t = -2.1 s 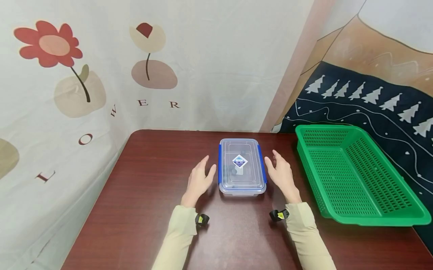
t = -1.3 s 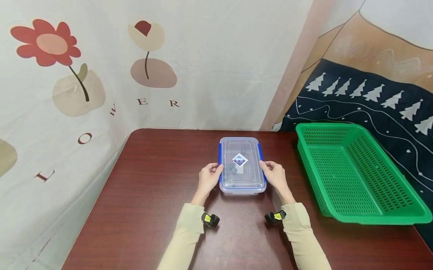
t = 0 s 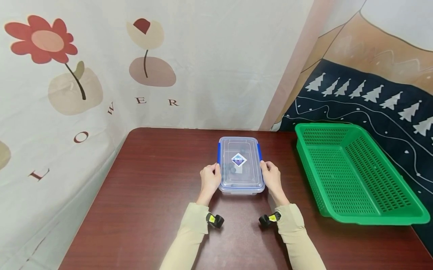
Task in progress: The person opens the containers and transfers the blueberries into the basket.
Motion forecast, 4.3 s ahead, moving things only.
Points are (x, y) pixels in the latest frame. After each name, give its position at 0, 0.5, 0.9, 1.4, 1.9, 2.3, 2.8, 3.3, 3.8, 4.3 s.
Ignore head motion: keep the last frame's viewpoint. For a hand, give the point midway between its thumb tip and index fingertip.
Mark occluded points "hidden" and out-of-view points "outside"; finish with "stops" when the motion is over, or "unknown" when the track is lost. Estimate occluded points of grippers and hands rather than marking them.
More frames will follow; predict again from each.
left hand: (213, 165) (212, 169) (210, 168) (210, 168) (209, 171) (209, 171) (209, 171) (208, 172) (211, 170) (210, 169)

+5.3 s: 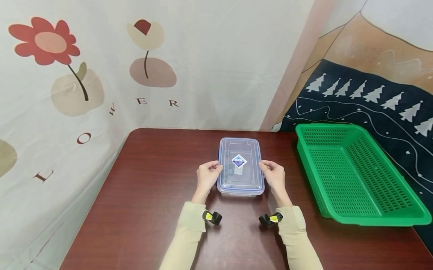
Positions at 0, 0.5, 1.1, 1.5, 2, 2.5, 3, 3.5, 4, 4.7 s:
clear plastic lid with diamond label: (240, 164) (240, 162) (223, 158) (194, 161) (175, 174) (177, 181) stops
left hand: (214, 164) (214, 161) (195, 158) (166, 163) (147, 174) (150, 182) (150, 183) (155, 171) (183, 164) (211, 164)
right hand: (255, 163) (255, 160) (239, 156) (211, 160) (190, 174) (189, 183) (188, 188) (198, 175) (222, 174) (224, 184)

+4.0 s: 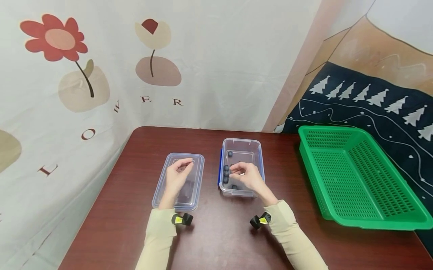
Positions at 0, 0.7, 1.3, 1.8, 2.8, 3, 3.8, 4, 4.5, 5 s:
blueberry: (234, 187) (233, 186) (232, 186) (232, 186) (263, 149) (277, 142) (321, 135) (323, 139) (317, 151) (317, 151)
left hand: (186, 162) (214, 163) (216, 166) stops
right hand: (225, 174) (226, 184) (228, 188) (228, 187) (257, 150) (272, 141) (314, 132) (317, 136) (319, 145) (312, 129)

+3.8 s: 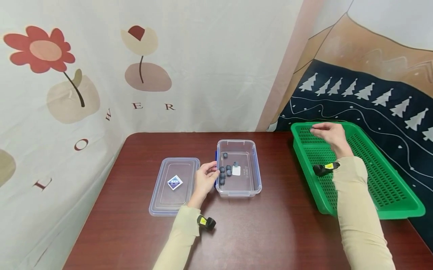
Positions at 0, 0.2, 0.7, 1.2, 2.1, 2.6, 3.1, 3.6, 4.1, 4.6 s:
blueberry: (312, 131) (314, 135) (310, 147) stops
right hand: (306, 128) (309, 132) (312, 141) (304, 126) (257, 130) (236, 146) (228, 158) (229, 159) (229, 163) (229, 166)

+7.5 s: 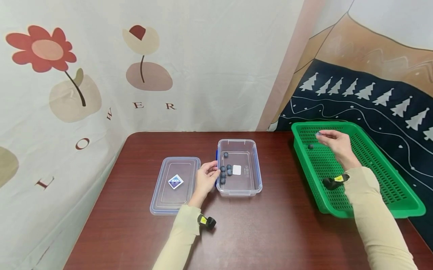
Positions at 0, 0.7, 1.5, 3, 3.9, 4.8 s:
blueberry: (318, 134) (318, 148) hidden hidden hidden hidden
right hand: (312, 134) (312, 148) (308, 134) (234, 141) (223, 160) (224, 166)

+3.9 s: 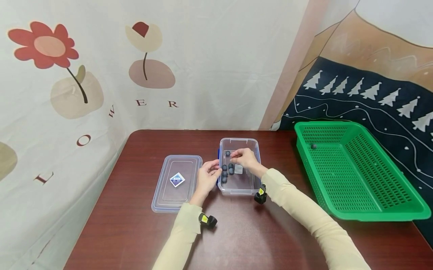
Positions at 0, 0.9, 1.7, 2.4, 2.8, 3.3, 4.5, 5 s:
blueberry: (231, 166) (231, 166) (230, 165) (231, 165) (235, 157) (255, 142) (325, 140) (331, 148)
right hand: (225, 159) (225, 165) (224, 165) (225, 165) (231, 157) (250, 142) (320, 138) (326, 146)

